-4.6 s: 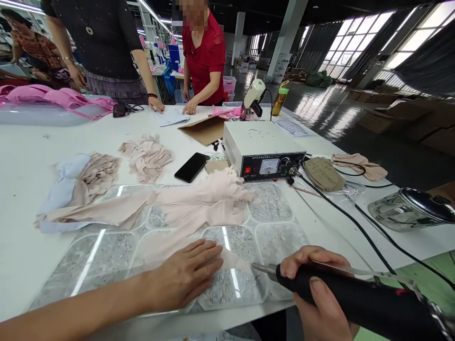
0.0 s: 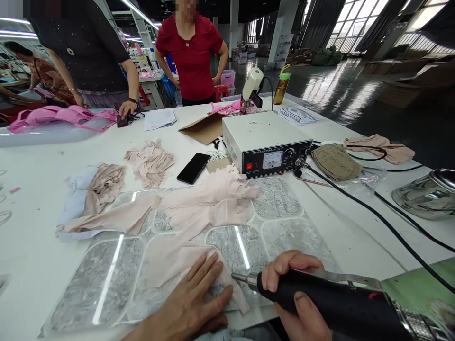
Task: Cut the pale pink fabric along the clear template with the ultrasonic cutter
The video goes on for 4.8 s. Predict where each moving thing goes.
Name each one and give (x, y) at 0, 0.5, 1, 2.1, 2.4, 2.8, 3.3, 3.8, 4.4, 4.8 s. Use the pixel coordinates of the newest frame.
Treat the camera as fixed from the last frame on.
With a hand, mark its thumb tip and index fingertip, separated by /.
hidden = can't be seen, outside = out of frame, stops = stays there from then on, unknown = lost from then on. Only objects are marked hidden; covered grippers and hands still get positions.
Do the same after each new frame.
black ultrasonic cutter: (334, 303) (317, 290) (324, 294) (321, 304) (317, 299) (315, 299) (309, 289) (301, 280) (290, 271) (290, 267)
left hand: (224, 313)/(229, 290) (226, 316)/(229, 289) (224, 321)/(233, 285) (227, 330)/(235, 290) stops
right hand: (302, 285)/(295, 271) (297, 279)/(291, 266) (301, 280)/(294, 267) (309, 297)/(300, 280) (308, 295)/(300, 279) (294, 289)/(293, 281) (288, 278)/(287, 271) (278, 270)/(280, 265) (269, 260)/(270, 257) (263, 255)/(265, 252)

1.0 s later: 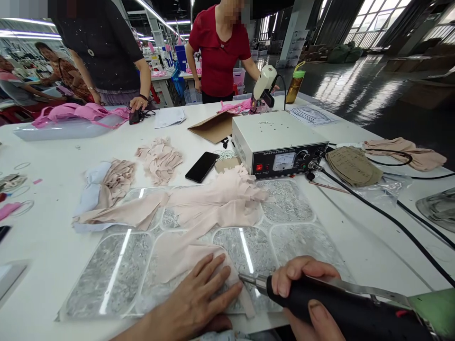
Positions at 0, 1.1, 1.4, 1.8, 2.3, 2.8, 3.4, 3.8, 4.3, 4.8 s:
black ultrasonic cutter: (345, 310) (341, 320) (336, 315) (335, 314) (327, 303) (319, 292) (306, 281) (306, 277) (312, 278) outside
pale pink fabric piece: (194, 255) (191, 258) (192, 258) (192, 257) (192, 257) (193, 258) (192, 258) (193, 258) (192, 257) (215, 273)
left hand: (229, 322)/(240, 287) (232, 332)/(242, 293) (233, 332)/(241, 294) (232, 333)/(241, 293) (233, 332)/(241, 293) (234, 331)/(239, 294) (234, 332)/(241, 294) (232, 332)/(240, 294) (232, 327)/(239, 294) (207, 269)/(226, 262)
right hand: (317, 292)/(309, 276) (328, 312)/(317, 292) (325, 309)/(316, 291) (310, 301)/(309, 292) (303, 288)/(302, 281) (293, 279)/(294, 273) (282, 267)/(284, 265) (276, 261)/(278, 258) (281, 261)/(284, 256) outside/(317, 321)

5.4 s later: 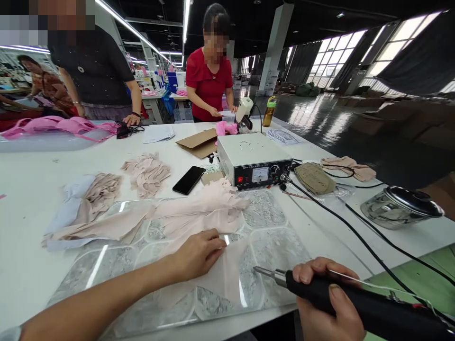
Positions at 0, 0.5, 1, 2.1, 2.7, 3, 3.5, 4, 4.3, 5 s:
black ultrasonic cutter: (355, 303) (388, 339) outside outside (339, 338) (329, 329) (337, 334) (329, 327) (324, 323) (322, 323)
pale pink fabric piece: (220, 273) (212, 270) (207, 268) (201, 269) (197, 273) (195, 275) (198, 271) (195, 276) stops
left hand: (220, 248)/(225, 250) (234, 259)/(244, 257) (241, 260)/(238, 266) (234, 276)/(236, 280) (235, 276)/(235, 280) (233, 279)/(233, 281) (235, 277)/(237, 278) (233, 279)/(233, 280) stops
right hand: (331, 283)/(333, 274) (346, 308)/(340, 293) (341, 316)/(333, 299) (329, 315)/(324, 301) (329, 322)/(324, 305) (329, 317)/(324, 305) (327, 317)/(322, 300) (329, 318)/(324, 303) (323, 317)/(319, 301) (314, 309)/(313, 304)

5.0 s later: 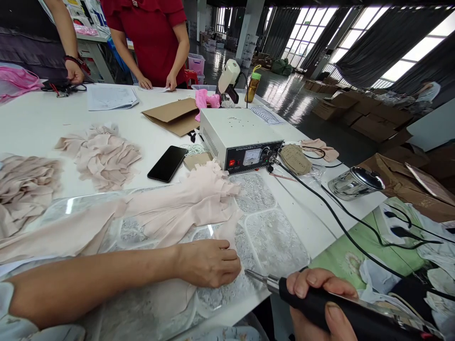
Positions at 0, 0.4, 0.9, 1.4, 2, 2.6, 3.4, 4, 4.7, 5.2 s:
black ultrasonic cutter: (341, 311) (343, 314) (353, 319) (376, 330) (369, 320) (355, 306) (347, 306) (343, 289) (350, 306) (355, 305)
pale pink fabric piece: (191, 282) (190, 283) (191, 280) (204, 273) (206, 272) (203, 271) (211, 268) (214, 270) (217, 276) (221, 271)
left hand: (235, 272)/(232, 270) (234, 271)/(232, 271) (236, 272)/(238, 270) (236, 269)/(241, 265) (231, 263)/(239, 260) (231, 264)/(240, 260) (225, 255)/(234, 251) (226, 253)/(237, 251) (227, 262)/(238, 257) (223, 250)/(235, 247)
right hand: (332, 298)/(329, 292) (334, 301)/(330, 291) (335, 299)/(330, 294) (330, 295)/(327, 289) (339, 293)/(332, 286) (317, 278)/(315, 275) (317, 285)/(314, 279) (299, 260)/(301, 257) (311, 281)/(311, 276) (310, 277)/(308, 270)

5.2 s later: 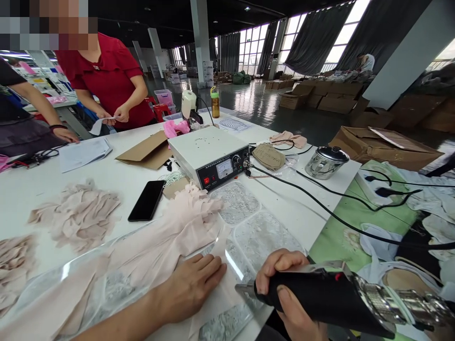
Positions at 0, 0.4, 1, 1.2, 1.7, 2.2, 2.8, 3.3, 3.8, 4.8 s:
black ultrasonic cutter: (323, 296) (312, 275) (303, 267) (324, 287) (336, 303) (330, 293) (326, 293) (327, 292) (332, 298) (285, 240)
pale pink fabric piece: (215, 301) (214, 298) (215, 298) (219, 301) (226, 324) (225, 304) (224, 304) (223, 305) (223, 299) (222, 298)
left hand: (213, 276)/(226, 269) (213, 277)/(228, 269) (214, 279)/(228, 269) (211, 295)/(224, 285) (215, 325)/(227, 314) (216, 298)/(229, 285) (217, 296)/(226, 281) stops
right hand: (282, 281)/(281, 273) (271, 258)/(273, 254) (265, 255)/(269, 252) (285, 270)/(283, 266) (299, 289)/(295, 278) (295, 285)/(289, 274) (297, 283)/(289, 272) (294, 283)/(289, 272) (294, 286)/(289, 272) (251, 232)/(255, 225)

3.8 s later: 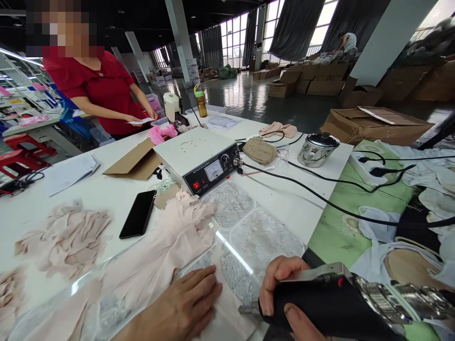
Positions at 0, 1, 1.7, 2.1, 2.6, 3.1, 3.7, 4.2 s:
black ultrasonic cutter: (327, 308) (276, 245) (297, 256) (311, 304) (321, 301) (317, 312) (285, 275) (280, 272)
pale pink fabric piece: (222, 313) (221, 312) (222, 311) (216, 324) (220, 320) (221, 324) (214, 335) (214, 336)
left hand: (213, 307)/(223, 290) (213, 310)/(224, 290) (212, 308)/(224, 292) (213, 314)/(224, 296) (208, 310)/(225, 297) (209, 316)/(224, 299) (212, 315)/(221, 302) (212, 317)/(221, 301)
right hand: (287, 297)/(282, 281) (240, 241)/(244, 232) (264, 253)/(262, 242) (283, 296)/(277, 284) (279, 298)/(275, 283) (283, 305)/(277, 289) (261, 265)/(259, 257) (258, 263)/(256, 256)

